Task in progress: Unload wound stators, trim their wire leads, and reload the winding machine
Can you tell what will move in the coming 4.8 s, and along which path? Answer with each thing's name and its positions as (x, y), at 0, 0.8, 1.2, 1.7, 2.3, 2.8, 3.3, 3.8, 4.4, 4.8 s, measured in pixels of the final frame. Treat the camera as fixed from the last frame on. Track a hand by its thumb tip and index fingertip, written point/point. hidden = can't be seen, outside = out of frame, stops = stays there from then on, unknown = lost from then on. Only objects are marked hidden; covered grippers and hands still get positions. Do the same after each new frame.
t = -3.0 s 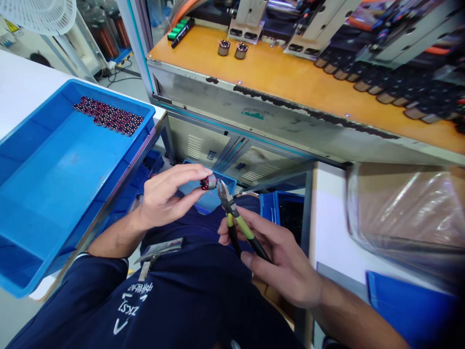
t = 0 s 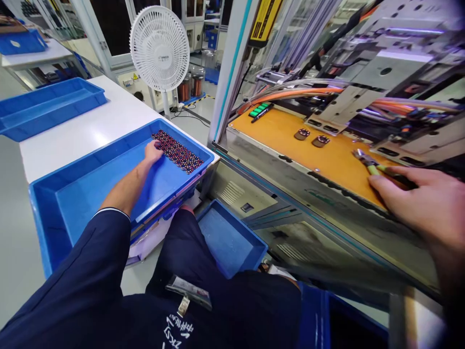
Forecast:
green and black cutting pliers: hidden (388, 164) (401, 170) (391, 178) stops
copper-wound stator: (302, 135) (302, 135) (296, 127) (281, 250) (293, 304) (277, 284) (281, 296) (281, 311) (288, 339) (276, 311)
left hand: (163, 141)/(162, 140) (267, 138)/(268, 118) (306, 138)/(306, 109) (296, 282)/(323, 225) (282, 327)/(330, 298) (280, 312)/(293, 264) (282, 325)/(300, 301) (286, 344)/(300, 314) outside/(310, 348) (278, 336)/(297, 312)

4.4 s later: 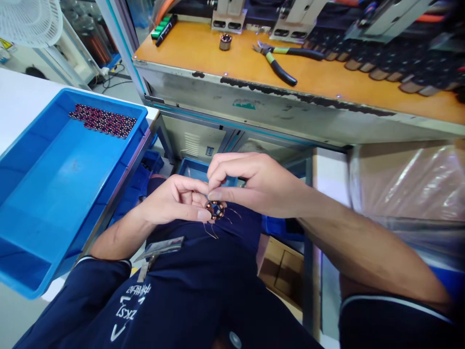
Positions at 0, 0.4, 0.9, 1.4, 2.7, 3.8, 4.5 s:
copper-wound stator: (215, 208) (203, 196) (207, 195) (210, 197) (209, 200) (212, 205) (200, 192)
left hand: (211, 220)/(220, 202) (200, 208)/(208, 186) (205, 210)/(214, 185) (209, 218)/(219, 187) (210, 219)/(217, 185) (209, 186)/(218, 212) (178, 207)/(181, 187)
right hand: (203, 196)/(212, 200) (217, 179)/(225, 187) (217, 189)/(218, 199) (222, 194)/(223, 203) (221, 200)/(221, 204) (223, 208)/(222, 215) (220, 188)/(218, 190)

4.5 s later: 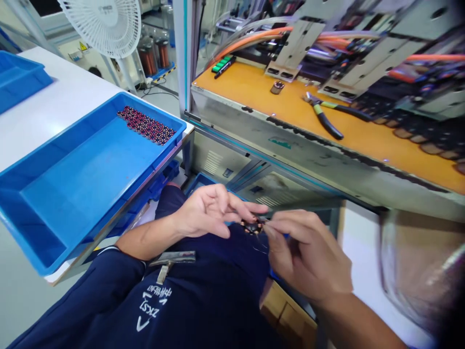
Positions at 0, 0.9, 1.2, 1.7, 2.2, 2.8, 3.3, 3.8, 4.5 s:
copper-wound stator: (252, 225) (270, 242) (268, 217) (271, 221) (262, 216) (258, 216) (276, 210) (262, 209) (253, 210)
left hand: (232, 234)/(230, 213) (263, 221)/(271, 236) (260, 235)/(248, 216) (268, 227)/(269, 221) (264, 227)/(255, 205) (259, 229)/(255, 213) (246, 197)/(244, 185) (262, 225)/(278, 204) (253, 224)/(269, 216)
right hand: (267, 224)/(266, 227) (282, 236)/(288, 243) (292, 226)/(291, 232) (289, 228)/(289, 234) (281, 222)/(281, 232) (265, 227)/(250, 215) (272, 209)/(283, 212) (265, 227)/(277, 215) (328, 245)/(335, 240)

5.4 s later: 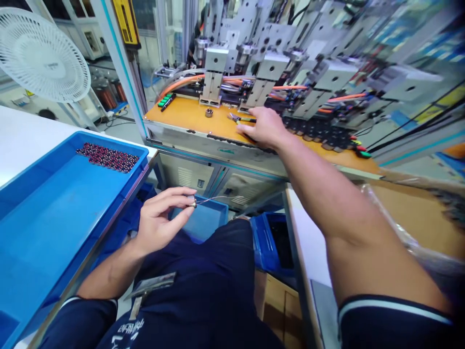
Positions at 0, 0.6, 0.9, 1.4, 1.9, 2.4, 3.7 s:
green and black cutting pliers: (243, 120) (239, 188) (219, 227) (214, 224) (216, 222) (224, 233) (213, 234)
copper-wound stator: (193, 202) (185, 193) (194, 195) (192, 199) (193, 198) (192, 202) (188, 205)
left hand: (191, 210)/(195, 205) (188, 202)/(189, 195) (196, 205)/(198, 196) (194, 207)/(196, 198) (193, 207)/(195, 200) (195, 211)/(195, 198) (188, 216)/(183, 198)
right hand: (237, 128)/(246, 118) (237, 200)/(235, 180) (221, 252)/(213, 219) (217, 246)/(208, 215) (214, 241)/(207, 217) (227, 257)/(216, 224) (217, 259)/(203, 225)

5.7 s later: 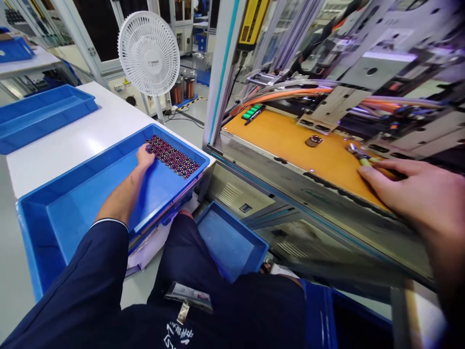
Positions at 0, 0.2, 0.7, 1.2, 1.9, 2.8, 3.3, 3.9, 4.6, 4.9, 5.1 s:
green and black cutting pliers: (369, 163) (375, 163) (389, 161) (373, 169) stops
copper-wound stator: (313, 142) (313, 142) (313, 142) (301, 154) (281, 280) (291, 309) (287, 315) (288, 327) (284, 324) (287, 324) (286, 328)
left hand: (159, 145)/(156, 142) (161, 141)/(155, 135) (310, 137)/(304, 124) (324, 166)/(310, 131) (297, 320)/(321, 273) outside/(327, 307) outside/(333, 343) outside/(320, 339) outside/(313, 333) outside/(324, 345) outside/(322, 347)
right hand: (357, 171)/(367, 167) (360, 169)/(369, 166) (371, 165)/(380, 161) (460, 152)/(460, 152) outside (335, 338)/(325, 348) (326, 348)/outside outside (326, 331)/outside outside outside

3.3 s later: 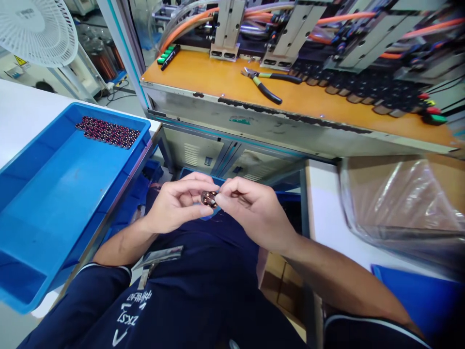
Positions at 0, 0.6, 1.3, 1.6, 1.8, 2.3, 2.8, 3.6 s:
left hand: (213, 215)/(217, 189) (209, 215)/(214, 194) (207, 219)/(214, 194) (210, 218)/(216, 195) (209, 219)/(216, 197) (205, 218)/(215, 190) (201, 223)/(210, 196) (203, 219)/(214, 200)
right hand: (216, 195)/(223, 205) (228, 210)/(238, 223) (215, 186)/(225, 197) (217, 200)/(222, 203) (217, 199)/(219, 206) (219, 200)/(221, 208) (224, 220)/(226, 221) (218, 210)/(215, 213)

